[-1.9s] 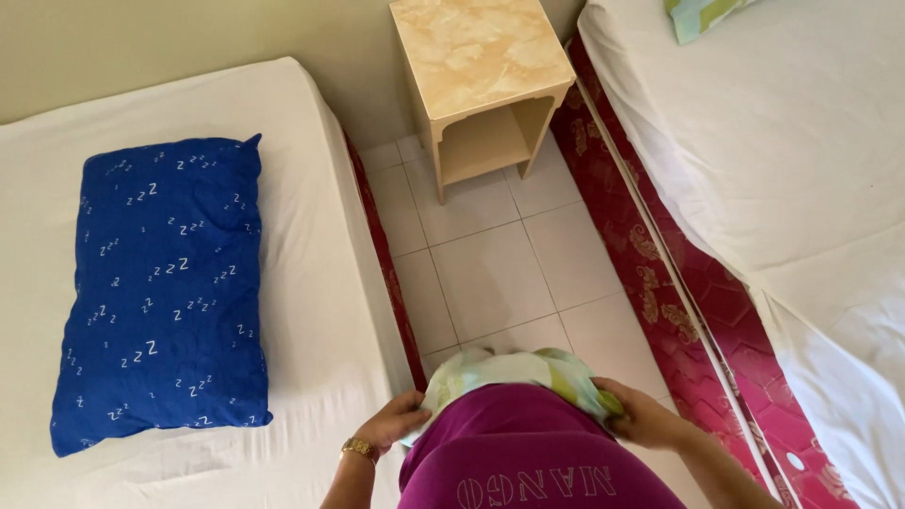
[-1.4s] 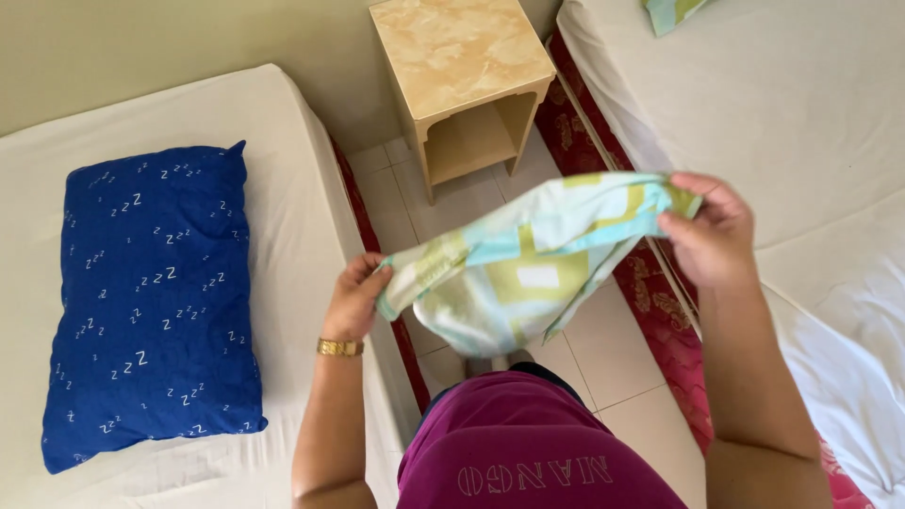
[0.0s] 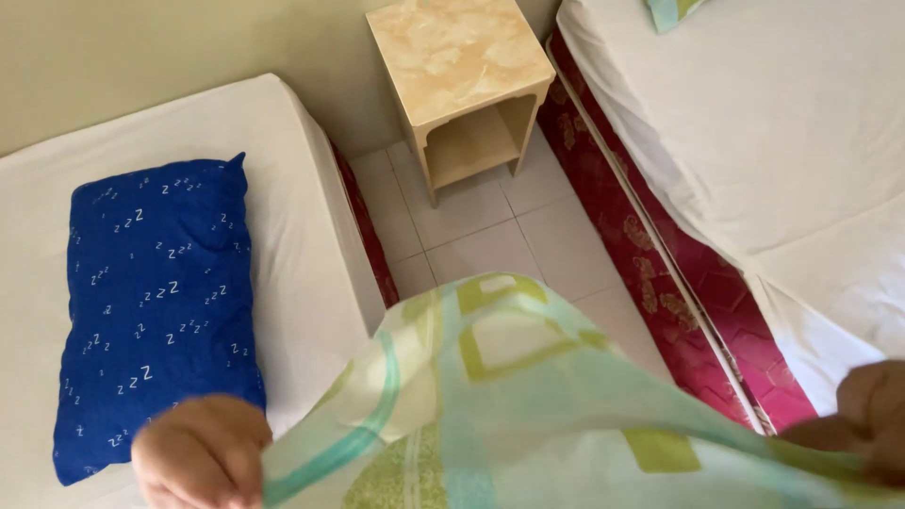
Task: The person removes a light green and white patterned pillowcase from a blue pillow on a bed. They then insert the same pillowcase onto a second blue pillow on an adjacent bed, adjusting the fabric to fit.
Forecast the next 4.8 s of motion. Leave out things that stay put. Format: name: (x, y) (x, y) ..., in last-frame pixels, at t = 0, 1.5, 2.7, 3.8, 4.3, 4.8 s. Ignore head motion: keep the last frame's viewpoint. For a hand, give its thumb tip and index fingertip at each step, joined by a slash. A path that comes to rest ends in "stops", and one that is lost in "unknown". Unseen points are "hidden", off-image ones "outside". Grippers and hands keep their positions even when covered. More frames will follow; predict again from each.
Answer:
green and white patterned pillowcase: (495, 403) (537, 173) (485, 155) (422, 151) (389, 119) (389, 119)
green and white patterned pillowcase: (672, 11) (672, 11) (672, 11) (672, 11) (672, 11) outside
left hand: (227, 353)/(236, 324) (371, 132)/(366, 119) (440, 33)/(448, 18) (437, 91)/(431, 95) (557, 9)/(545, 10) outside
right hand: (868, 310)/(843, 269) (754, 97)/(744, 86) (529, 86)/(522, 64) (539, 139)/(540, 138) (608, 114)/(610, 111) (648, 140)/(650, 140)

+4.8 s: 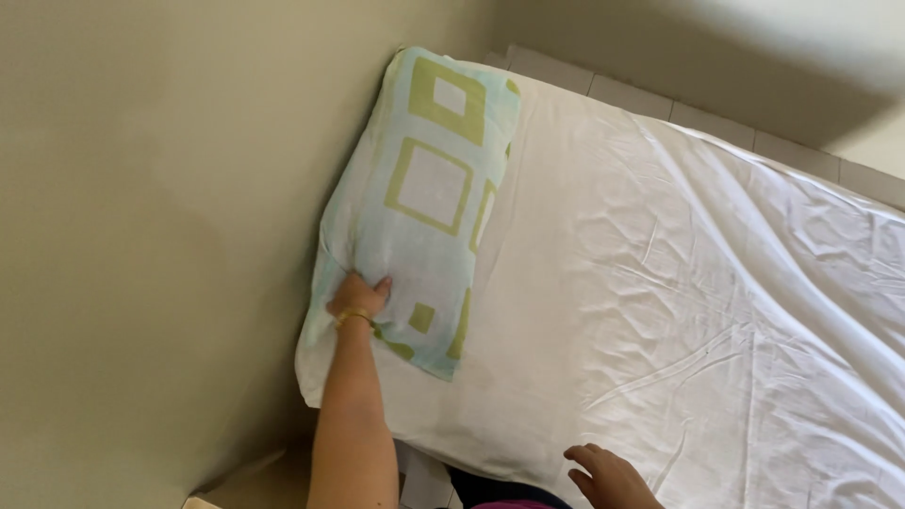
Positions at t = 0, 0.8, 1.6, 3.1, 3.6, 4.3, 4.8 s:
green and white patterned pillowcase: (417, 205) (487, 386) (845, 479) outside outside outside outside
left hand: (392, 281)/(360, 278) (401, 505)/(399, 506) outside outside outside outside outside
right hand: (572, 474)/(567, 455) (562, 396)/(574, 337) outside outside outside outside outside

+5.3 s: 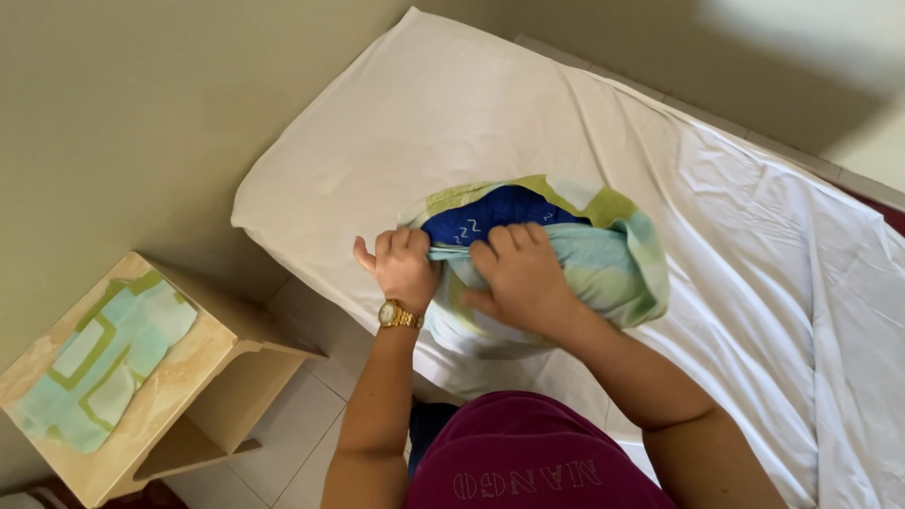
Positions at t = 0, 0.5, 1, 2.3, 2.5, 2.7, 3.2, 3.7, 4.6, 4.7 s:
green and white patterned pillowcase: (544, 269) (530, 225) (505, 268) (474, 271) (463, 259) (466, 240) (456, 289) (451, 278) stops
blue pillow with white Z pattern: (498, 215) (491, 198) (480, 211) (424, 258) (449, 268) (466, 295) (492, 330) (550, 333) (542, 328) (531, 326)
left hand: (426, 249)/(427, 246) (492, 299)/(478, 290) (441, 214)/(432, 210) (424, 243)/(391, 242) (475, 299)/(438, 290) (510, 355)/(470, 344) (530, 413)/(483, 403) (389, 345)/(395, 335) (416, 320)/(407, 335) (416, 328)/(405, 341)
right hand: (482, 286)/(475, 250) (518, 220)/(505, 195) (472, 288)/(477, 263) (506, 329)/(511, 317) (553, 257)/(557, 249) (577, 237)/(574, 224) (576, 242)/(584, 243) (688, 311)/(680, 275) (541, 375)/(525, 361) (540, 376)/(535, 343)

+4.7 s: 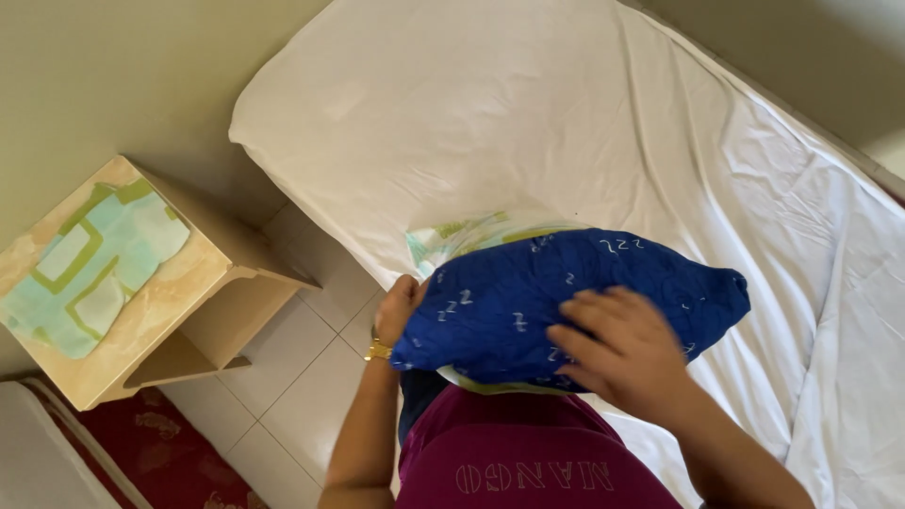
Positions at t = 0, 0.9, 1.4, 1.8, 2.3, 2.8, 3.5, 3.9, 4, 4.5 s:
green and white patterned pillowcase: (467, 238) (506, 156) (491, 197) (462, 165) (454, 203) (495, 186) (502, 208) (467, 160) (453, 188) (441, 184)
blue pillow with white Z pattern: (566, 308) (548, 318) (538, 351) (530, 295) (516, 354) (577, 311) (542, 347) (509, 303) (512, 324) (514, 318)
left hand: (425, 282)/(411, 293) (490, 363)/(489, 337) (521, 323)/(528, 293) (474, 224)/(467, 225) (492, 299)/(503, 270) (448, 273)/(446, 247) (545, 330)/(552, 292) (418, 216)/(420, 195) (407, 254)/(409, 224) (477, 254)/(474, 244)
right hand: (567, 362)/(570, 329) (614, 314)/(612, 306) (527, 395)/(525, 390) (539, 372)/(533, 368) (517, 359)/(525, 339) (530, 379)/(534, 377) (612, 309)/(616, 306) (561, 376)/(559, 348) (549, 401)/(544, 377) (539, 390)/(537, 370)

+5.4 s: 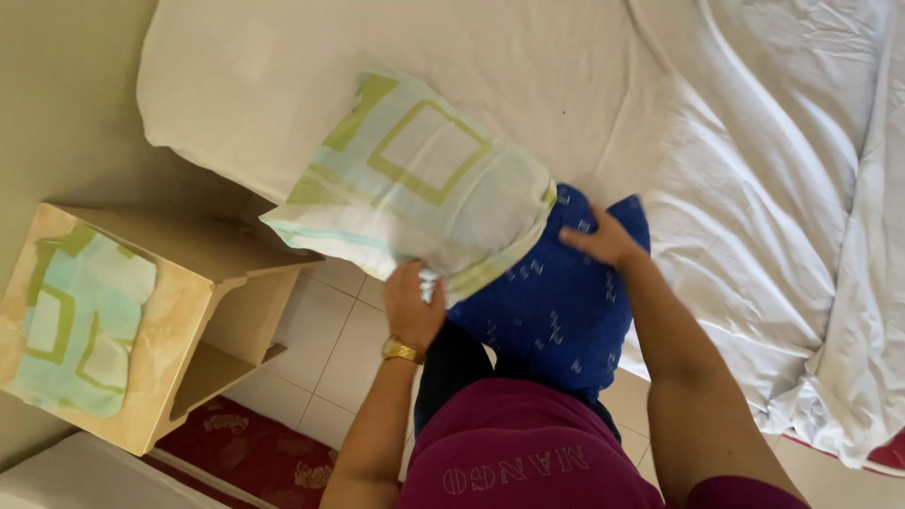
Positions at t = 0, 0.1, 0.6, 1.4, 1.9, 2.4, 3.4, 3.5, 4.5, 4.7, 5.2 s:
green and white patterned pillowcase: (417, 184) (401, 193) (345, 174) (353, 240) (388, 188) (404, 209) (379, 196) (367, 204) (359, 410) (483, 457) outside
blue pillow with white Z pattern: (552, 290) (547, 298) (536, 259) (522, 306) (547, 254) (545, 263) (579, 296) (579, 299) (666, 258) stops
left hand: (444, 280)/(428, 265) (484, 283)/(458, 255) (352, 252)/(338, 236) (445, 260)/(428, 245) (360, 277)/(344, 264) (394, 300)/(374, 289) (398, 247)/(343, 196) (393, 234)/(354, 193) (371, 430)/(363, 443) (433, 496)/(426, 500) outside
right hand: (565, 235)/(590, 203) (547, 265)/(568, 231) (577, 351)/(579, 341) (496, 291)/(510, 275) (539, 344)/(534, 343) (508, 225)/(527, 182) (540, 334)/(539, 323) (534, 347)/(535, 341) (534, 315)/(516, 239) (489, 366)/(460, 347) (543, 317)/(547, 316)

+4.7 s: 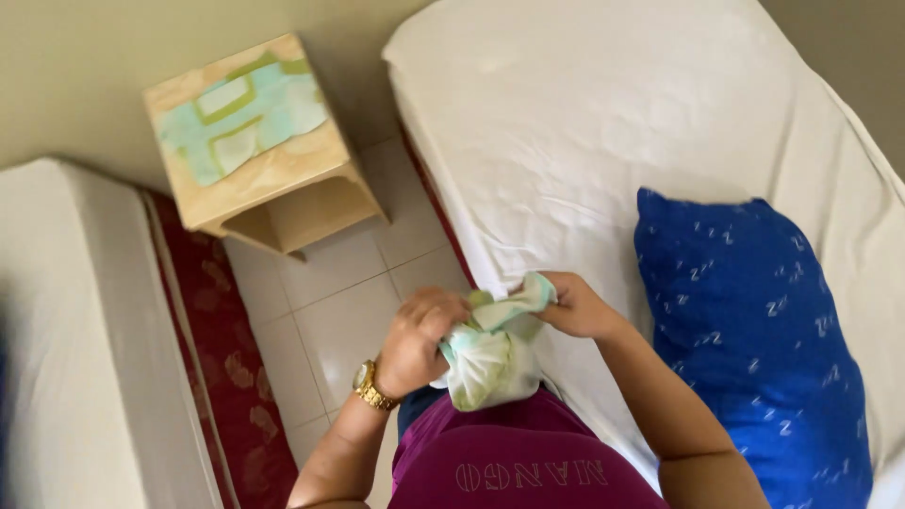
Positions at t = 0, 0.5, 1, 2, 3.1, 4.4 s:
green and white patterned pillowcase: (492, 351) (422, 348) (368, 485) (242, 481) (368, 408) (384, 434)
left hand: (454, 332)/(461, 319) (311, 412)/(286, 413) outside/(280, 488) outside (177, 458)/(192, 451) (181, 459)/(208, 438)
right hand: (531, 310)/(523, 280) (645, 255)/(650, 254) (382, 486)/(377, 475) (388, 320)/(362, 317) (483, 323)/(476, 316) (495, 362)/(483, 358)

